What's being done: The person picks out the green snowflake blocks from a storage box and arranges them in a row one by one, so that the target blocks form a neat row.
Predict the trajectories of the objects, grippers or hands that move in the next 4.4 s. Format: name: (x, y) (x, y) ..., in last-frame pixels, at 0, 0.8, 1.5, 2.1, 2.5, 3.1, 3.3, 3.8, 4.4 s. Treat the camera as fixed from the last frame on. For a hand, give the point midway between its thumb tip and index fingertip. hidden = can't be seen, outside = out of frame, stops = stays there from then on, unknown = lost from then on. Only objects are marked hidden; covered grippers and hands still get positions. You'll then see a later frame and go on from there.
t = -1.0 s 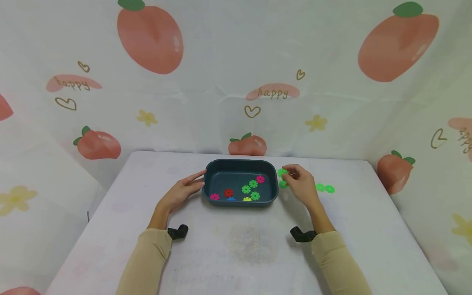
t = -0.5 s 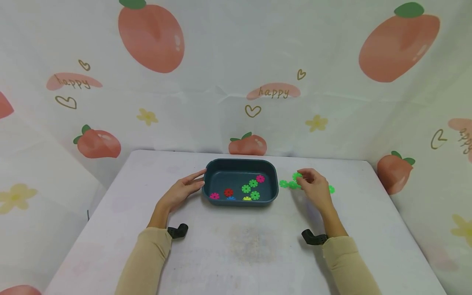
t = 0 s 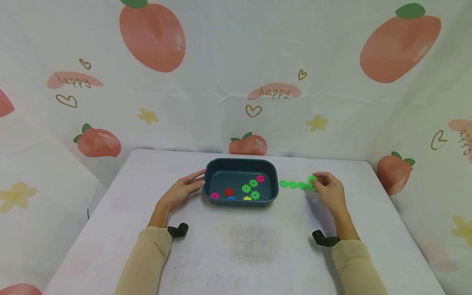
green snowflake block: (312, 180) (339, 185) (340, 188) stops
right hand: (312, 178) (340, 183) (342, 187) (343, 184) (337, 167) (318, 164) (311, 165) (290, 169) (267, 173)

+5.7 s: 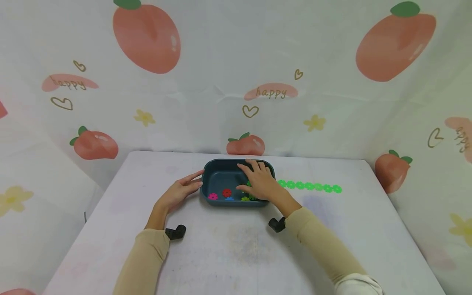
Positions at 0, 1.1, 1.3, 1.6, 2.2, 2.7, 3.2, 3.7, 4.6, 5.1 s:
green snowflake block: hidden (244, 188) (244, 188) (245, 187) (243, 184) (250, 177) (262, 175) (276, 173) (300, 174) (310, 179)
right hand: (235, 178) (240, 190) (240, 191) (240, 190) (240, 186) (247, 178) (260, 174) (276, 173) (300, 174) (310, 179)

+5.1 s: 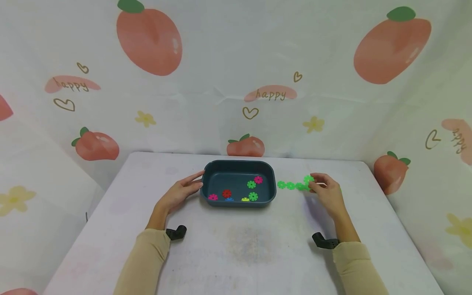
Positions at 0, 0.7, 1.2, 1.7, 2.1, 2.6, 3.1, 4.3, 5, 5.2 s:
green snowflake block: (309, 179) (334, 182) (346, 187) (346, 188) (344, 189) hidden hidden (344, 189) stops
right hand: (309, 179) (336, 181) (349, 185) (349, 187) (347, 189) (341, 181) (329, 170) (283, 174) (259, 176) unknown

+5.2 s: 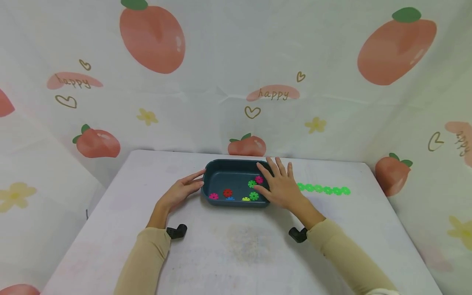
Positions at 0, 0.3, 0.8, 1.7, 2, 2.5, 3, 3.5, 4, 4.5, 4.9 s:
green snowflake block: (252, 184) (252, 184) (252, 184) (251, 186) (251, 185) (251, 178) (257, 168) (264, 165) (277, 167) (288, 171) (297, 173)

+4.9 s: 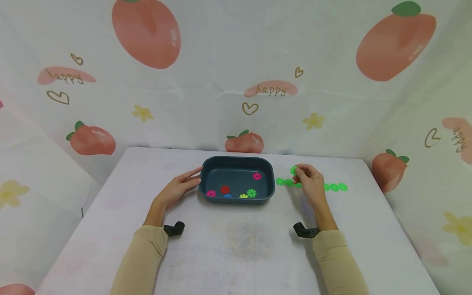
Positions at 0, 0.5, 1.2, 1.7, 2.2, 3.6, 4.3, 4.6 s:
green snowflake block: (294, 170) (312, 174) (336, 177) (351, 180) (354, 187) hidden (353, 188) (353, 188)
right hand: (294, 168) (312, 170) (337, 176) (355, 178) (358, 184) (336, 165) (310, 166) (301, 167)

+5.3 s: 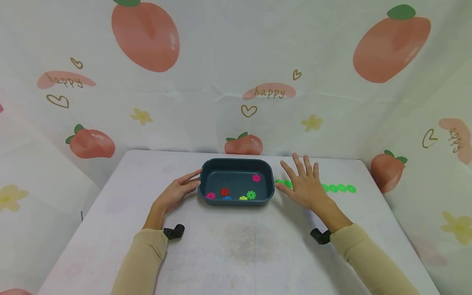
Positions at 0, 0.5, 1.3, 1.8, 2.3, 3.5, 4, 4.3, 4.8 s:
green snowflake block: (251, 195) (251, 195) (251, 195) (251, 195) (250, 193) (251, 195) (250, 193) (248, 188) (252, 181)

